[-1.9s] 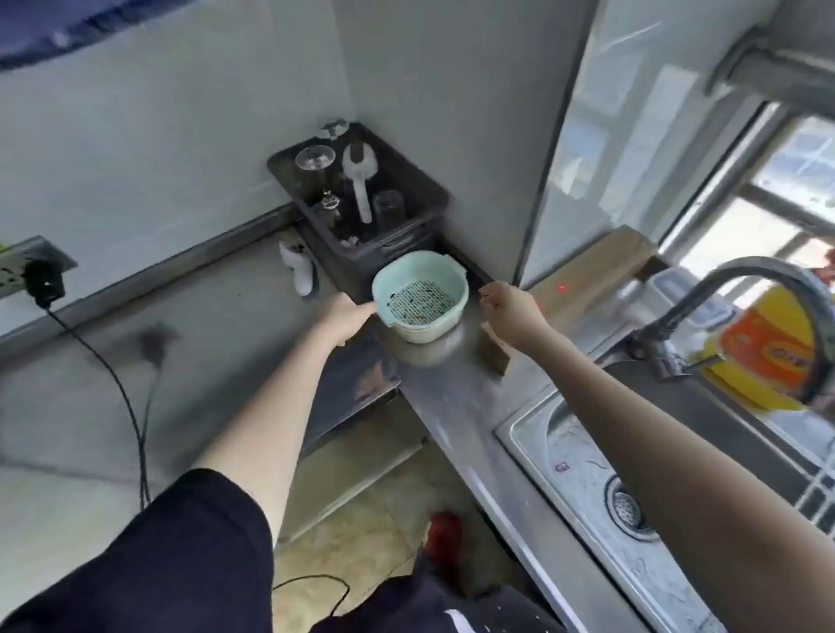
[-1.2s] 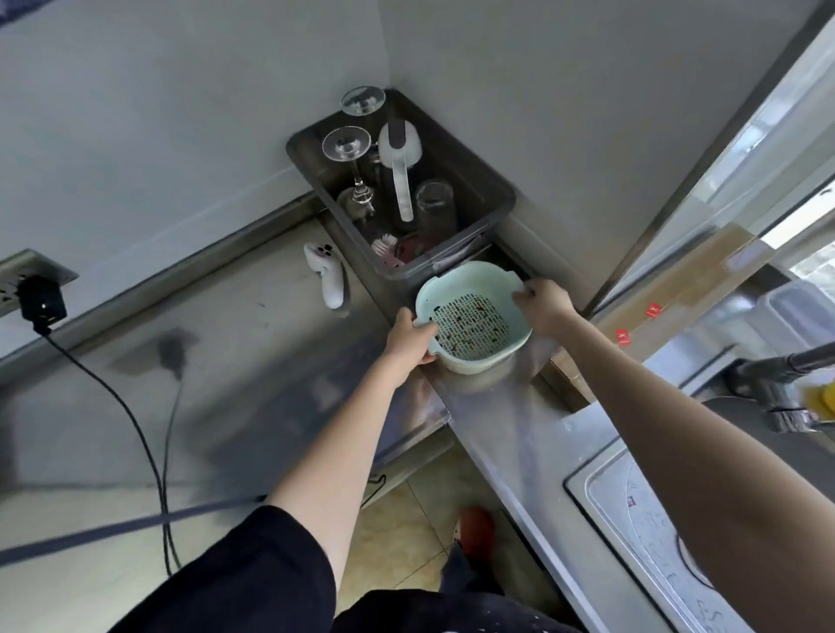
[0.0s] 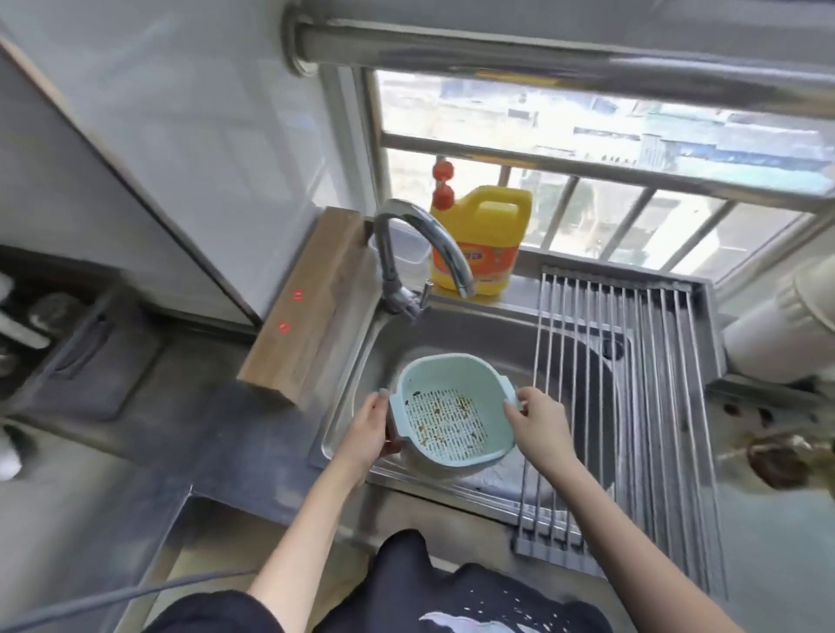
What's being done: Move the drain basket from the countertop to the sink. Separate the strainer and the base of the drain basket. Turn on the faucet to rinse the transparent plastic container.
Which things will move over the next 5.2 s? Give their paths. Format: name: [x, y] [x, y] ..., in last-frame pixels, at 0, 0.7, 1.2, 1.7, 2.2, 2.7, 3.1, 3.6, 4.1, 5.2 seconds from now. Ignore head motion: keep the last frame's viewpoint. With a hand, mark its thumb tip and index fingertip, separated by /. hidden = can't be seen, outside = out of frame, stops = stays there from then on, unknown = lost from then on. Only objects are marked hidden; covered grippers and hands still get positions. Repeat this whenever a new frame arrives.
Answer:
mint green strainer basket: [453, 410] [477, 365] [467, 378] [456, 405] [454, 409] [492, 400] [529, 448] stops
cream strainer basket: [450, 467] hidden hidden [433, 434] [425, 434] [445, 371] [502, 362] [535, 389] stops
transparent plastic container: [444, 457] [422, 403] [419, 403] [410, 396] [410, 396] [410, 396] [410, 396] [410, 396] [441, 384] [417, 368]
left hand: [384, 392]/[402, 408] [389, 370]/[393, 384] [388, 384]/[392, 378] [427, 355]/[438, 370] [428, 362]/[432, 380] [430, 347]/[430, 358] [466, 339]/[472, 344] [495, 378]/[494, 394] [419, 400]/[407, 412] [408, 377]/[400, 382]
right hand: [511, 401]/[509, 409] [533, 368]/[531, 378] [511, 398]/[520, 398] [490, 434]/[502, 442] [483, 441]/[487, 446] [477, 445]/[476, 433] [499, 455]/[495, 443] [475, 464]/[456, 465] [463, 445]/[450, 446] [448, 439]/[442, 439]

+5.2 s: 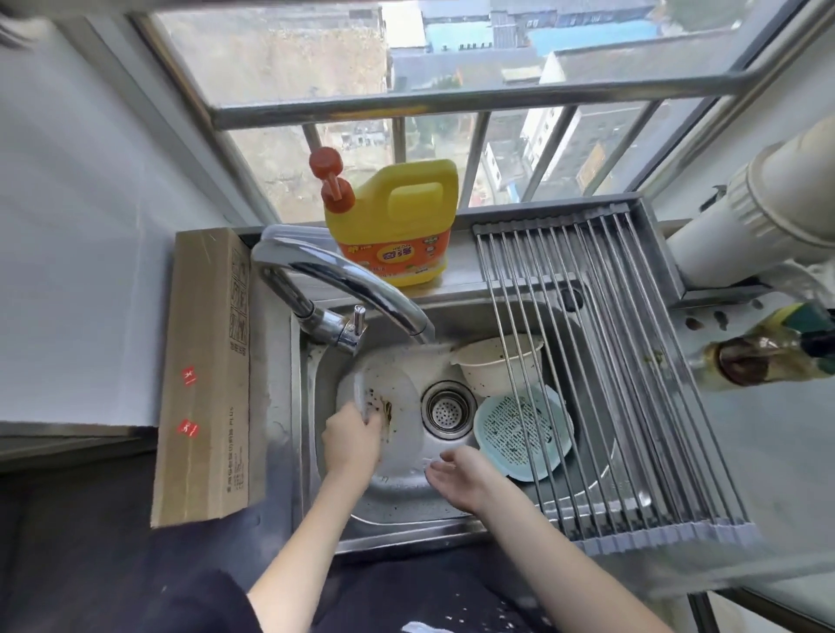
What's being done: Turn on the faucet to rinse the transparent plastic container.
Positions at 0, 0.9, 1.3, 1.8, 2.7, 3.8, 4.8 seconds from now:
transparent plastic container: [381, 410] [397, 417] [431, 440] [401, 381] [385, 298] [407, 426] [421, 407]
left hand: [372, 415]/[366, 429] [403, 514]/[407, 490] [400, 423]/[396, 445] [347, 385]/[349, 402] [333, 320]/[330, 330] [363, 454]/[360, 467] [375, 437]/[373, 448]
right hand: [439, 461]/[431, 458] [445, 410]/[428, 429] [440, 362]/[433, 410] [383, 118]/[375, 134] [305, 166]/[295, 180] [362, 312]/[354, 310] [375, 330]/[388, 331]

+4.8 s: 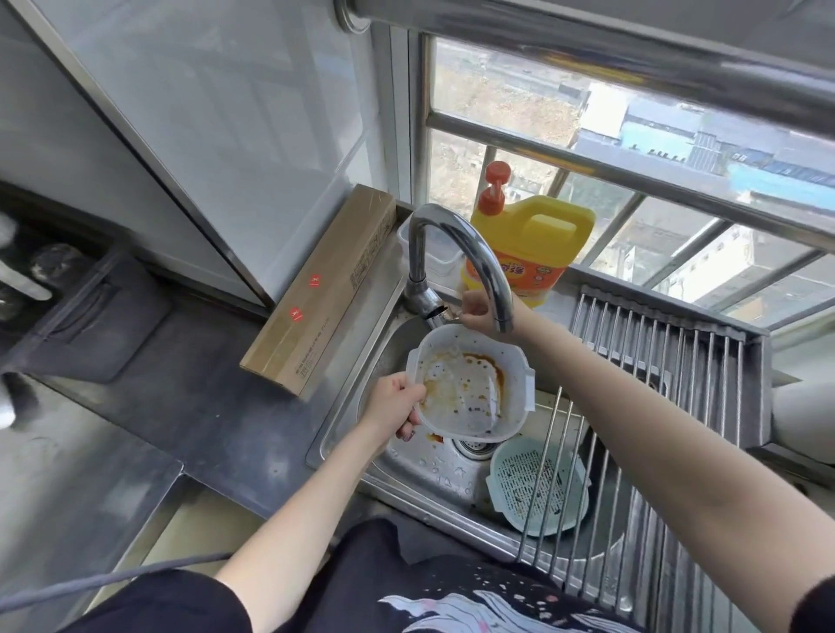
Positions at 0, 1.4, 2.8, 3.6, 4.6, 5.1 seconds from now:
transparent plastic container: [470, 384] [500, 399] [504, 386] [507, 401] [473, 410] [466, 404]
left hand: [418, 395]/[414, 399] [442, 370]/[436, 391] [461, 350]/[444, 376] [454, 388]/[446, 391] [430, 397]/[429, 388] [425, 386]/[427, 380]
right hand: [461, 317]/[471, 321] [549, 407]/[550, 428] [548, 400]/[551, 429] [458, 420]/[468, 373] [519, 414]/[474, 391] [496, 387]/[455, 362]

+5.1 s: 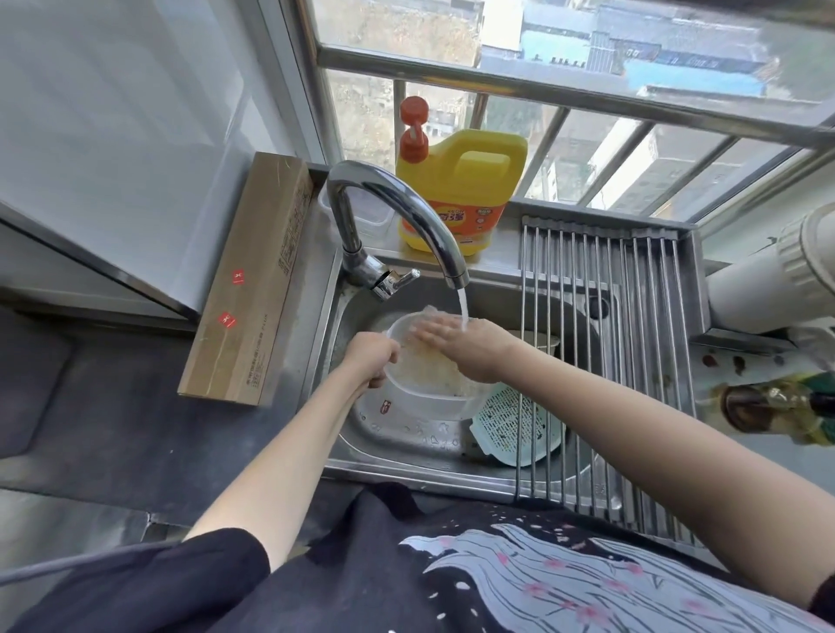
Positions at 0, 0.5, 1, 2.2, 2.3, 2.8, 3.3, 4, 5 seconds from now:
transparent plastic container: [436, 367] [449, 336] [458, 326] [414, 334] [403, 349] [431, 360] [456, 345] [475, 333] [458, 343]
left hand: [390, 360]/[391, 353] [400, 336]/[389, 341] [422, 360]/[418, 361] [399, 347]/[400, 364] [392, 351]/[394, 366] [386, 348]/[381, 351] [411, 363]/[409, 355] [447, 358]/[445, 363] [418, 320]/[404, 353]
right hand: [462, 342]/[415, 327] [458, 380]/[437, 362] [421, 372]/[421, 349] [438, 389]/[422, 383] [450, 392]/[433, 390] [499, 380]/[470, 378] [528, 339]/[503, 331] [508, 301]/[495, 289] [497, 365]/[488, 334]

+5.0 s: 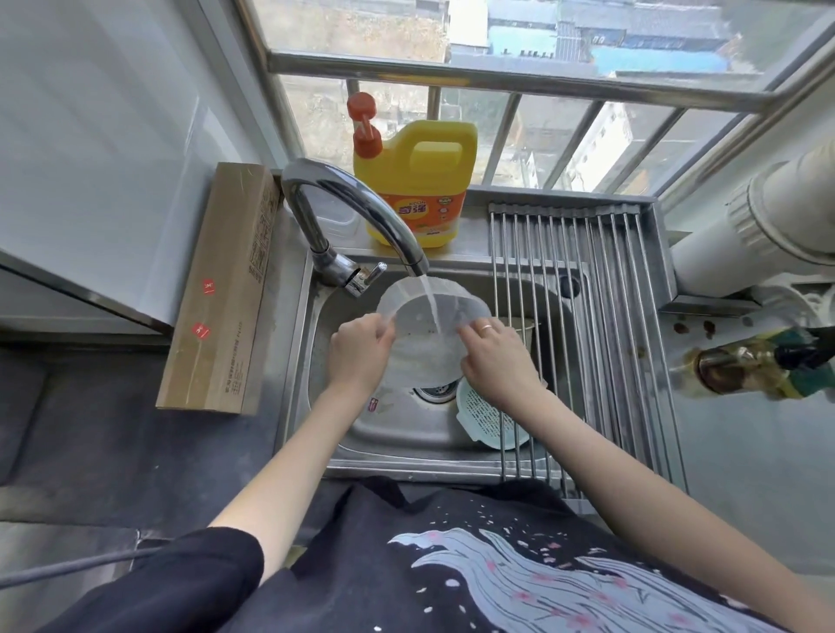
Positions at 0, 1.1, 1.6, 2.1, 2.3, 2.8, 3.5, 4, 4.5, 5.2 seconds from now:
transparent plastic container: [432, 332] [424, 311] [447, 346] [400, 344] [406, 350] [436, 385] [428, 340] [419, 346] [438, 353] [466, 312]
left hand: [390, 312]/[377, 346] [394, 325]/[397, 343] [407, 348]/[408, 357] [359, 336]/[348, 366] [377, 342]/[367, 373] [393, 422]/[394, 415] [375, 311]/[371, 334] [393, 289]/[380, 319] [378, 321]/[384, 342] [413, 305]/[410, 324]
right hand: [472, 350]/[462, 321] [467, 380]/[460, 386] [456, 379]/[455, 380] [463, 347]/[470, 327] [464, 325]/[474, 339] [476, 331]/[477, 336] [481, 322]/[479, 340] [448, 357]/[450, 371] [489, 319]/[488, 333] [510, 293]/[516, 282]

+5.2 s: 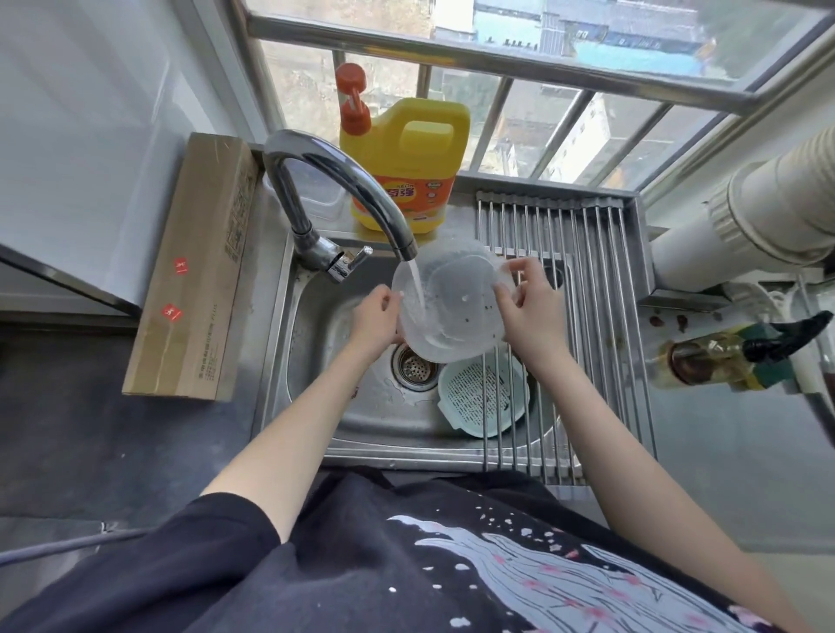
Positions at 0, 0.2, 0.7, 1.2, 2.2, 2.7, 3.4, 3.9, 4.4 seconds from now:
transparent plastic container: [453, 300] [443, 298] [391, 329] [403, 328] [425, 300] [431, 321] [412, 303] [431, 314] [425, 306]
left hand: [398, 292]/[395, 311] [391, 289]/[377, 298] [350, 345]/[363, 352] [338, 365]/[349, 364] [372, 288]/[386, 287] [382, 325]/[400, 330] [347, 283]/[368, 288] [382, 304]/[408, 308] [400, 254]/[408, 278]
right hand: [498, 282]/[504, 271] [491, 302]/[505, 298] [445, 359]/[427, 350] [441, 316]/[431, 313] [472, 305]/[469, 286] [476, 279]/[475, 305] [476, 284]/[444, 284] [477, 269]/[466, 296] [447, 330]/[421, 320]

